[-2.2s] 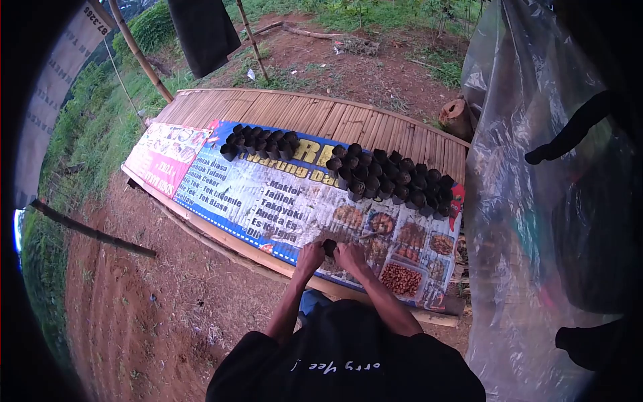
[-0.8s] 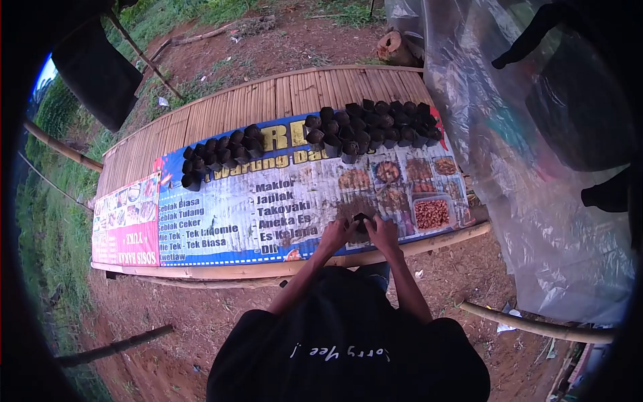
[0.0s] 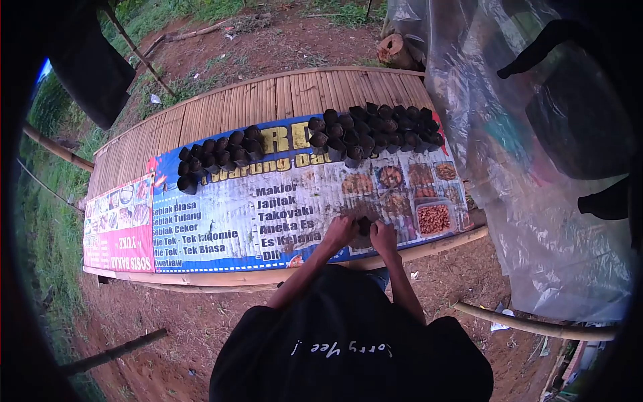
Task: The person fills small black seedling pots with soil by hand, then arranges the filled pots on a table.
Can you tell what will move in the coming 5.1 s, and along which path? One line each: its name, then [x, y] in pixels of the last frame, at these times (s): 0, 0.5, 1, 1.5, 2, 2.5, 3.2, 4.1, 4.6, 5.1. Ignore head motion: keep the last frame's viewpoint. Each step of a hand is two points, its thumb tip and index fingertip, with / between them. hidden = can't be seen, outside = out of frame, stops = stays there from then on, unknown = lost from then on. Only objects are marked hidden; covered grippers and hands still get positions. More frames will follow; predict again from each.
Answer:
left hand: [356, 223]/[354, 220] [349, 220]/[344, 220] [354, 237]/[346, 226] [353, 236]/[344, 227] [354, 227]/[348, 224] [352, 222]/[351, 218] [353, 221]/[347, 216] [354, 227]/[356, 219] [353, 224]/[348, 217] [359, 222]/[358, 215]
right hand: [372, 223]/[375, 226] [370, 225]/[375, 230] [360, 226]/[362, 218] [362, 222]/[365, 220] [368, 223]/[374, 222] [370, 224]/[374, 223] [365, 229]/[371, 236] [370, 230]/[375, 232] [370, 234]/[375, 236] [373, 227]/[376, 228]

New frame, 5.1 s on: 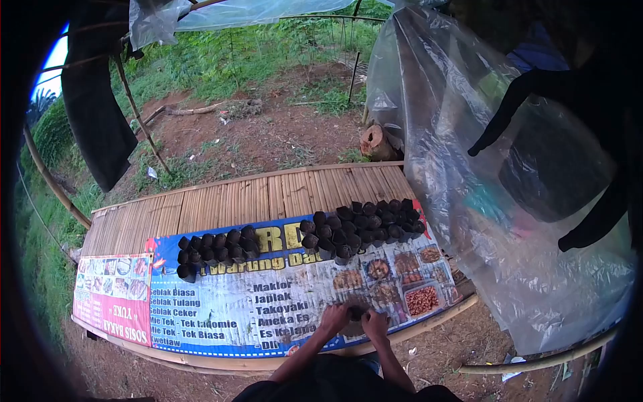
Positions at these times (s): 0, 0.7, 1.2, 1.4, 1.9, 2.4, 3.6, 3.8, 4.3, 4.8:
left hand: [351, 313]/[350, 307] [349, 305]/[350, 299] [350, 305]/[351, 300] [349, 303]/[347, 301] [350, 300]/[346, 298] [349, 305]/[343, 302] [346, 303]/[343, 301] [345, 305]/[343, 304] [348, 309]/[347, 306] [350, 307]/[347, 306]

